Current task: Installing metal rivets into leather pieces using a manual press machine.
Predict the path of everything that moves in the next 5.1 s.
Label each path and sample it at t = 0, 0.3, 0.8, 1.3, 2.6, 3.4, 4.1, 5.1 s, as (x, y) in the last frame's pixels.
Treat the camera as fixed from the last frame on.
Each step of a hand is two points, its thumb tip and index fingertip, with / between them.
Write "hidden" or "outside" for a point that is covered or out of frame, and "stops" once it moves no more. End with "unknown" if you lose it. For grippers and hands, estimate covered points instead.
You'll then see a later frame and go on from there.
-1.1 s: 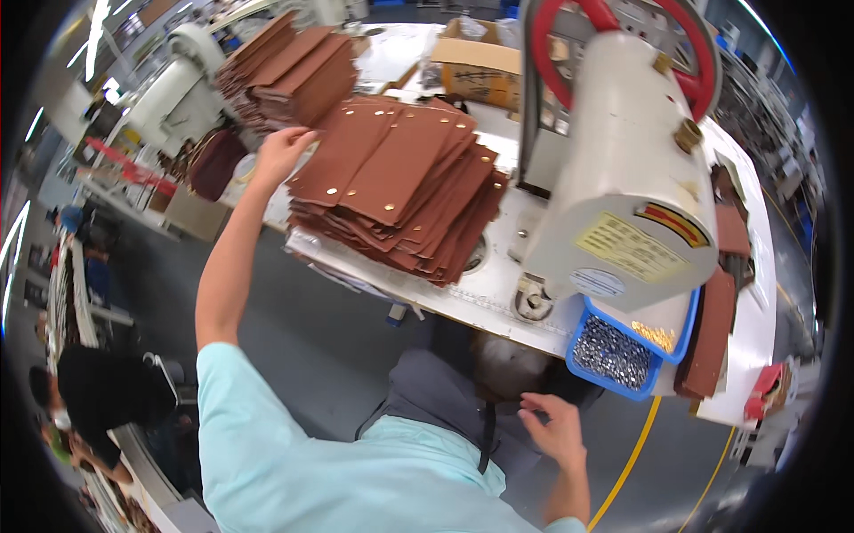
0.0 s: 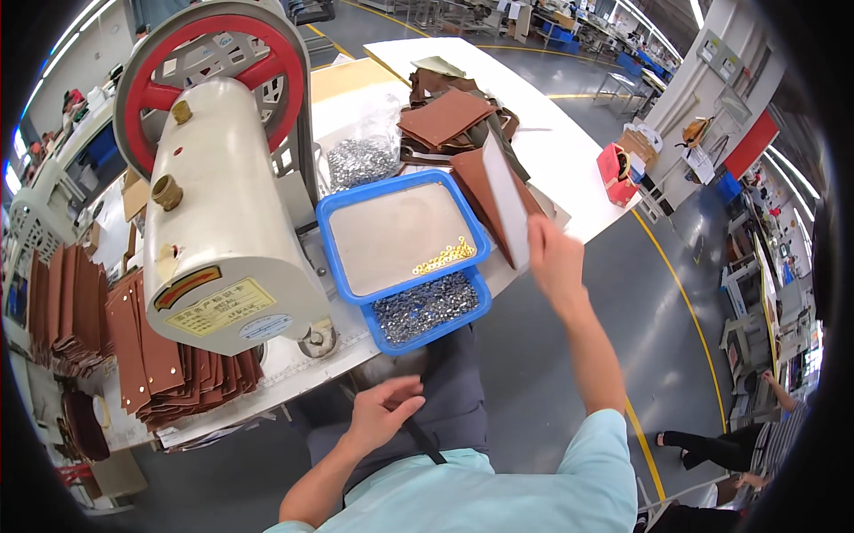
brown leather piece with white backing: (507, 200) (408, 350) (390, 395) (388, 392) (401, 393) (405, 405) (361, 402) (368, 405)
left hand: (418, 398)/(415, 377) (400, 344)/(403, 330) (377, 383)/(376, 365) (379, 377)/(378, 356) (405, 394)/(408, 370) (404, 415)/(403, 405) (404, 438)/(405, 435) (406, 432)/(408, 427)
right hand: (526, 233)/(526, 230) (432, 429)/(434, 417) (426, 268)/(423, 263) (422, 259)/(422, 254) (414, 384)/(414, 373) (429, 305)/(427, 301) (431, 430)/(422, 424) (422, 421)/(413, 418)

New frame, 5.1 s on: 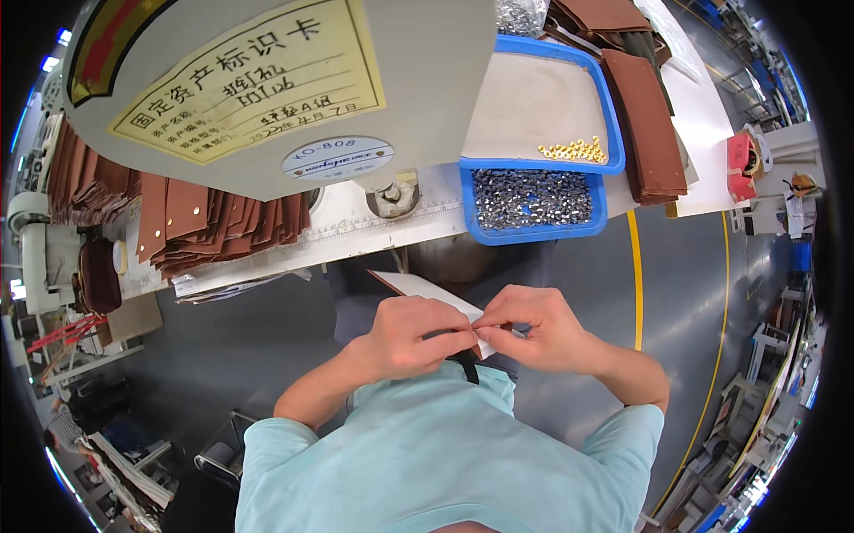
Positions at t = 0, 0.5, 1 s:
brown leather piece with white backing: (438, 301) (444, 309) (474, 336)
right hand: (487, 336)/(477, 329) (490, 330)/(482, 325) (483, 359)/(481, 324)

